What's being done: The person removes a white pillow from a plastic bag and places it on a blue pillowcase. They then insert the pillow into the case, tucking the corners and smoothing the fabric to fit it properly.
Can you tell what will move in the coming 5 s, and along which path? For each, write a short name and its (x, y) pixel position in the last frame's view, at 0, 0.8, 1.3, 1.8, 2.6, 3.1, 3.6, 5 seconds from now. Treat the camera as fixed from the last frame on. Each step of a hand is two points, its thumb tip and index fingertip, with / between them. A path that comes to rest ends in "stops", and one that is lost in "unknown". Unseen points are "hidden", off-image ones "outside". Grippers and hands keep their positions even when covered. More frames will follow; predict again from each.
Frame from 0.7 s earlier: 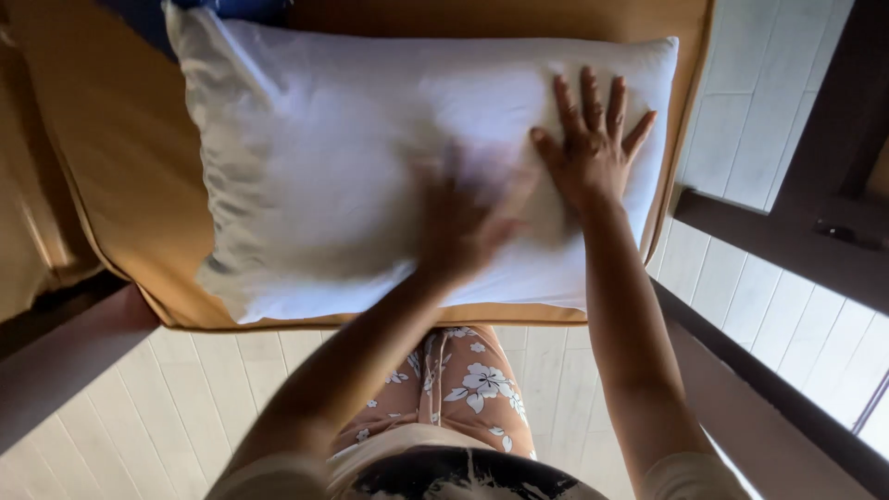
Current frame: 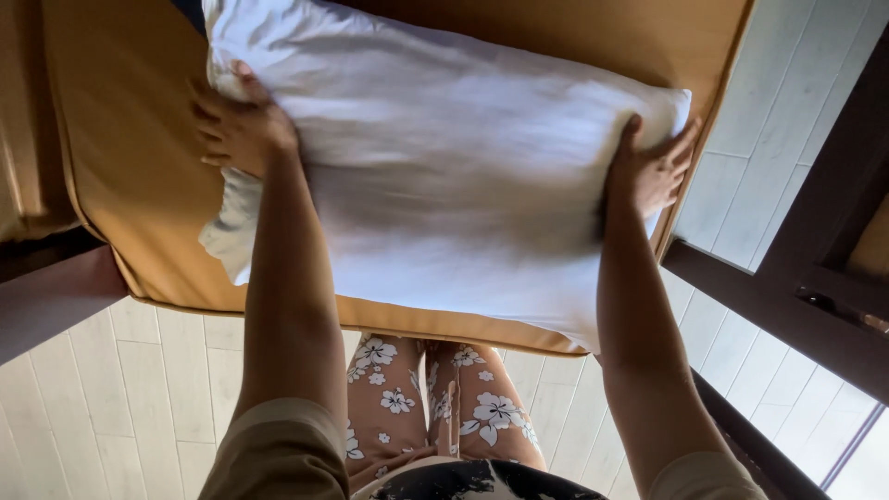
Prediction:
white pillow: (444, 174) (412, 190) (430, 200) (404, 221) (399, 217) (415, 226) (441, 287) outside
left hand: (305, 73)/(264, 57) (141, 265)/(179, 247) (550, 227)/(554, 188) (290, 140)/(261, 103) (470, 201)/(441, 151) (263, 218)/(228, 235) (243, 312)/(251, 312) outside
right hand: (632, 117)/(689, 119) (650, 289)/(640, 269) (566, 200)/(626, 169) (340, 236)/(334, 193) (548, 159)/(595, 121) (582, 179)/(616, 135) (628, 287)/(617, 277) (14, 80)/(126, 14)

